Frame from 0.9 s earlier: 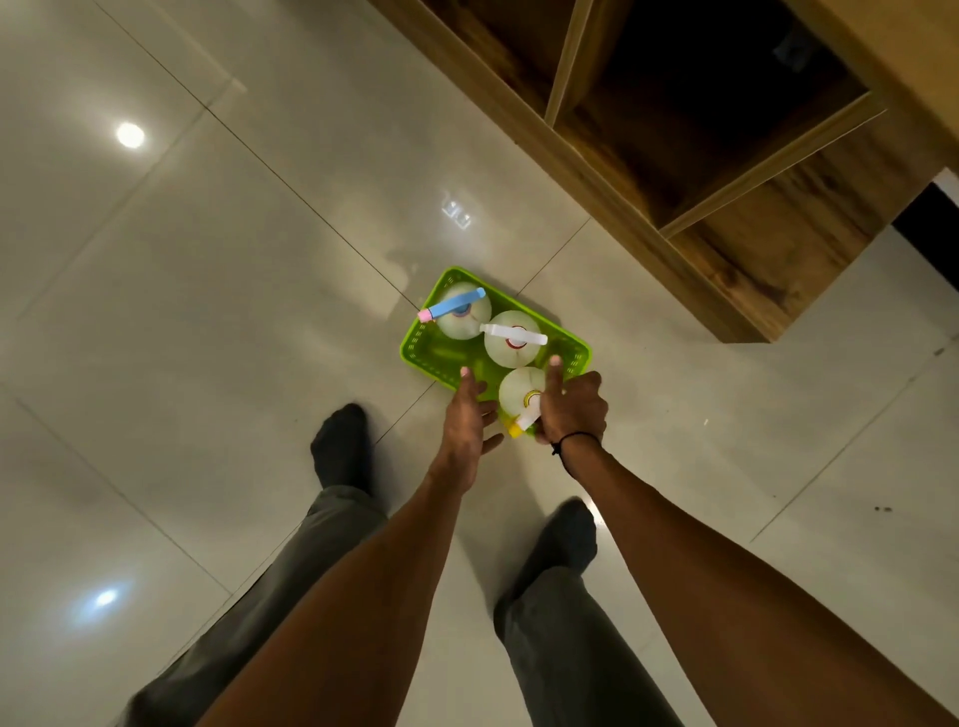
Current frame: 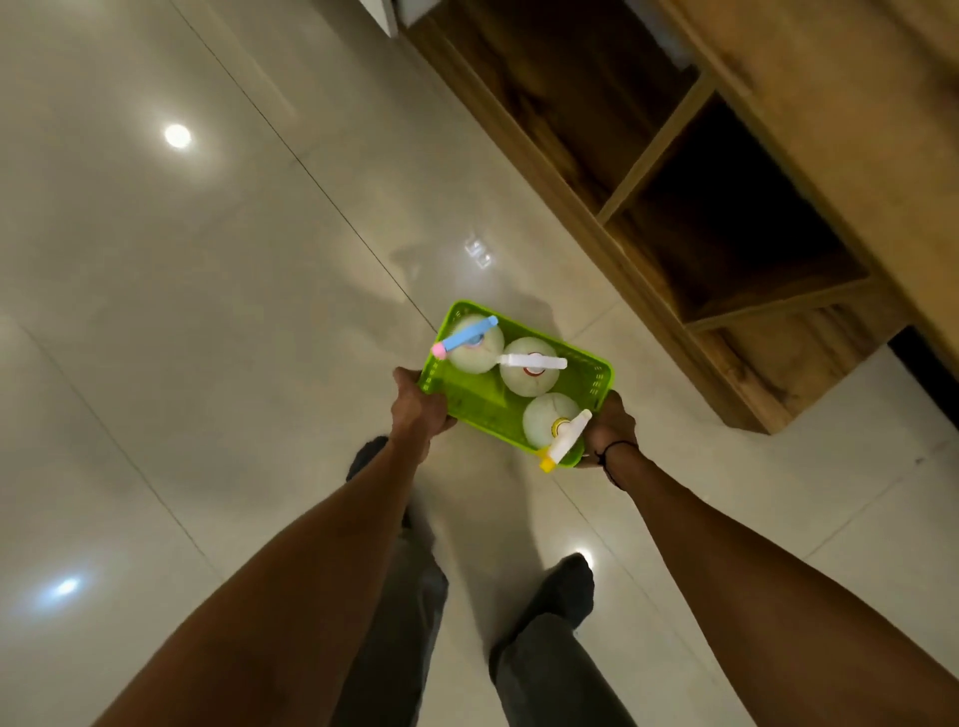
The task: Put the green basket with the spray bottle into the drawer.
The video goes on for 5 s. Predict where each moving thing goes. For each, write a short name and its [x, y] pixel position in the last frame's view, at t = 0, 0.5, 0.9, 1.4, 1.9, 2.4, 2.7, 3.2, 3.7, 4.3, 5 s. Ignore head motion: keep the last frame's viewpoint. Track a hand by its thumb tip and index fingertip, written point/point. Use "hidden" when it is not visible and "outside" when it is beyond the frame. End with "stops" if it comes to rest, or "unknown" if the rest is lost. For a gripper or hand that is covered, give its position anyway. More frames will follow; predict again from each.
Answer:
green plastic basket with three spray bottles: [514, 384] [422, 249] [378, 175] [377, 154] [382, 163] [375, 153] stops
white drawer: [381, 15] [381, 15] [381, 15] [381, 15] [381, 15] [381, 15] outside outside outside outside outside
left hand: [436, 399]/[427, 383] [320, 284]/[324, 267] [306, 231]/[303, 228] [328, 216]/[322, 212] [343, 230]/[329, 221] [272, 142]/[283, 133] [260, 84]/[272, 77] outside outside outside outside/[138, 3]
right hand: [592, 411]/[589, 405] [525, 228]/[527, 237] [457, 133]/[461, 136] [440, 110]/[434, 116] [445, 113]/[438, 130] [396, 3]/outside outside outside outside outside outside

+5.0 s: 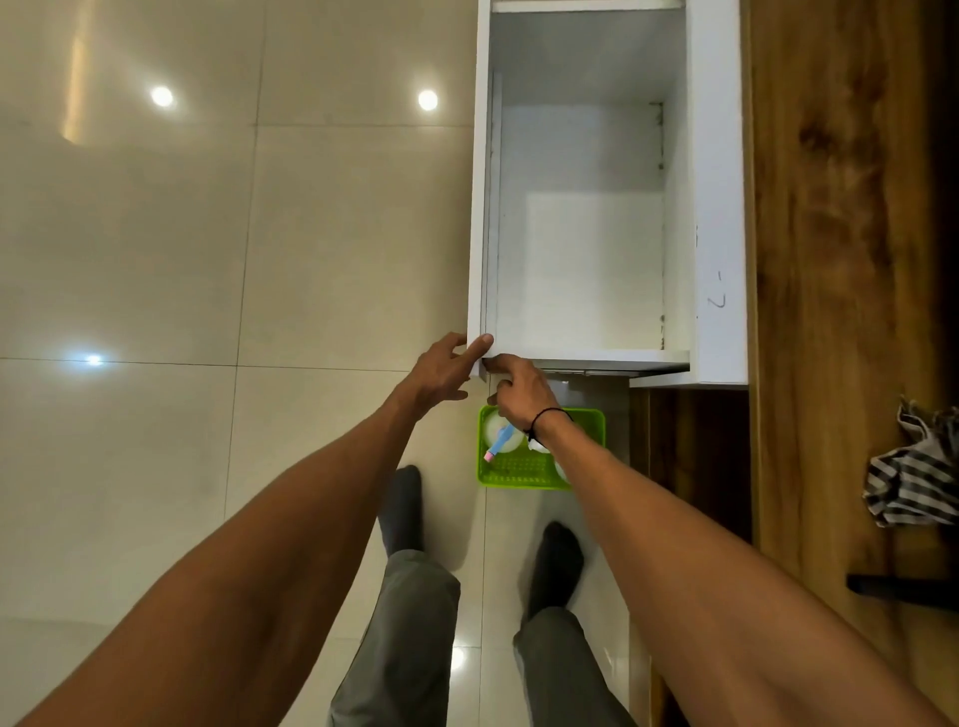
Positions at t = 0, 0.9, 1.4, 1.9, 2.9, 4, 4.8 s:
green plastic basket with three spray bottles: [536, 451] [540, 449] [538, 468] [566, 462] [603, 188] [576, 236] [576, 236]
white drawer: [578, 192] [569, 213] [569, 213] [569, 213] [569, 213] [569, 213] [572, 201]
left hand: [489, 335]/[469, 340] [480, 418]/[489, 438] [478, 430]/[482, 452] [463, 372]/[471, 397] [636, 19]/[601, 89] [583, 99]/[566, 144] [476, 251]/[481, 258]
right hand: [510, 388]/[489, 365] [597, 408]/[603, 422] [606, 422]/[620, 438] [702, 408]/[705, 435] [657, 251]/[648, 276] [621, 285]/[591, 303] [643, 341]/[599, 355]

